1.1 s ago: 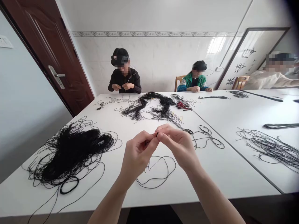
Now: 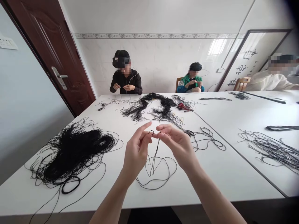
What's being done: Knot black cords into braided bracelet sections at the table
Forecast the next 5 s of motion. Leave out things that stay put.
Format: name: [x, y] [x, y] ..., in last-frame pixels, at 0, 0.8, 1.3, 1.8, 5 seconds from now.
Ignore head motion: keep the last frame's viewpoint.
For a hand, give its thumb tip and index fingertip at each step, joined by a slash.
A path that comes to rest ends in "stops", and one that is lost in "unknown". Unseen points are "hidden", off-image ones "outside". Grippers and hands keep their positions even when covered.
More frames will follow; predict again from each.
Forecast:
pair of thin black cords: [154, 134] [155, 135] [155, 138] [155, 141] [176, 119]
left hand: [150, 133]/[151, 124] [151, 136]/[150, 134] [151, 139]/[149, 132] [152, 141]/[151, 130] [104, 148]/[104, 145]
right hand: [159, 133]/[158, 138] [155, 135]/[155, 138] [155, 137]/[153, 142] [154, 141]/[152, 141] [258, 74]/[249, 73]

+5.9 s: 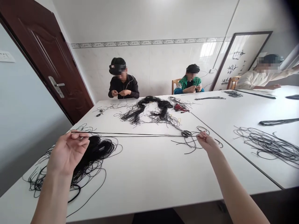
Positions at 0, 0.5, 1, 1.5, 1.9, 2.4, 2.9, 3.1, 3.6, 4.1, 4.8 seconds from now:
pair of thin black cords: [133, 134] [141, 156] [155, 144] [157, 148] [154, 137] [149, 132] [138, 132] [142, 134] [148, 140] [154, 143] [153, 145]
left hand: [76, 133]/[68, 136] [59, 138]/[43, 146] [155, 143]/[150, 150] [156, 146]/[154, 155] [153, 135]/[152, 142] [145, 129]/[144, 134] [134, 128]/[132, 132] [141, 133]/[139, 138] [145, 140]/[146, 146] [152, 141]/[153, 148] [152, 143]/[150, 149]
right hand: [207, 125]/[201, 124] [234, 161]/[236, 166] [209, 202]/[205, 197] [156, 148]/[158, 153] [155, 137]/[155, 142] [153, 133]/[154, 139] [184, 153]/[188, 162] [179, 146]/[180, 150] [149, 141]/[148, 145] [157, 144]/[157, 148] [159, 143]/[157, 145]

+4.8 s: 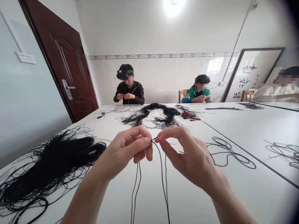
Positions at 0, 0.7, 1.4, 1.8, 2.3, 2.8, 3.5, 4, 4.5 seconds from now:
pair of thin black cords: [153, 141] [149, 131] [148, 130] [156, 137] [156, 140] [157, 144] [158, 146] [154, 138] [157, 142]
left hand: [152, 138]/[147, 148] [146, 130]/[145, 142] [142, 129]/[142, 139] [154, 135]/[152, 147] [158, 137]/[156, 150] [157, 139]/[156, 151] [156, 144]/[155, 154] [150, 138]/[148, 147] [153, 143]/[150, 152]
right hand: [163, 139]/[159, 142] [167, 133]/[162, 135] [166, 137]/[160, 140] [163, 134]/[157, 135] [158, 135]/[161, 136] [157, 136]/[160, 140] [158, 138]/[160, 142] [160, 134]/[162, 134] [166, 135]/[162, 136]

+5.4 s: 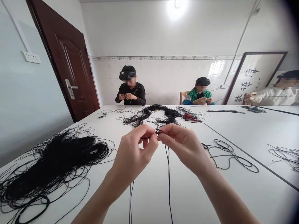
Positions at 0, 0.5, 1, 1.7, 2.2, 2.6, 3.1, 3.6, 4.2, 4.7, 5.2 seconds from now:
pair of thin black cords: [158, 132] [162, 131] [158, 130] [140, 124] [139, 123] [153, 127] [154, 128] [152, 128] [160, 135] [163, 139] [164, 140]
left hand: [154, 135]/[155, 142] [157, 136]/[160, 141] [155, 131]/[155, 136] [139, 123]/[137, 127] [137, 121]/[133, 125] [149, 127]/[147, 133] [152, 126]/[151, 132] [151, 125]/[149, 132] [158, 134]/[156, 140] [160, 139]/[158, 145] [161, 141]/[158, 146]
right hand: [157, 134]/[158, 138] [158, 134]/[161, 143] [164, 131]/[163, 134] [226, 106]/[230, 130] unknown

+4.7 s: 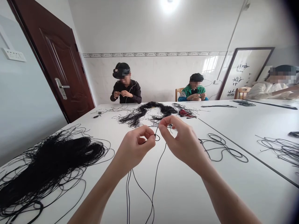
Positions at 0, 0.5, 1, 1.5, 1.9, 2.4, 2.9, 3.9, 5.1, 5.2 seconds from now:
pair of thin black cords: [156, 136] [157, 137] [157, 138] [157, 139] [155, 140] [142, 125] [149, 126] [153, 129] [158, 131] [155, 131]
left hand: [154, 136]/[152, 143] [154, 138]/[152, 144] [155, 139]/[154, 145] [155, 142]/[154, 148] [154, 143]/[153, 149] [142, 123]/[143, 131] [148, 126]/[150, 130] [150, 126]/[152, 134] [156, 130]/[157, 140] [154, 127]/[153, 138]
right hand: [161, 125]/[161, 130] [162, 126]/[161, 131] [163, 124]/[163, 129] [166, 121]/[166, 126] [164, 121]/[165, 124] [142, 144]/[143, 144] [147, 134]/[147, 142] [156, 128]/[157, 131] [163, 123]/[164, 128] [164, 123]/[165, 124]

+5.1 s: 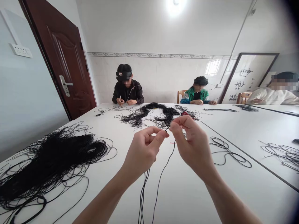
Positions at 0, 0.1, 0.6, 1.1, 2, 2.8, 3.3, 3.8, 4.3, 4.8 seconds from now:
pair of thin black cords: [166, 131] [164, 130] [158, 130] [160, 133] [163, 129] [165, 132] [174, 135] [169, 139] [164, 138] [164, 139]
left hand: [165, 130]/[165, 140] [162, 127]/[162, 137] [158, 123]/[161, 130] [159, 124]/[161, 133] [161, 129]/[164, 136] [163, 130]/[165, 141] [172, 135]/[171, 141] [168, 139]/[168, 147] [164, 136]/[161, 145] [162, 140]/[161, 143]
right hand: [172, 123]/[173, 129] [173, 123]/[174, 124] [160, 136]/[162, 147] [161, 139]/[171, 143] [163, 135]/[163, 129] [174, 134]/[176, 143] [177, 131]/[184, 142] [174, 136]/[178, 149] [171, 137]/[173, 148] [174, 134]/[180, 147]

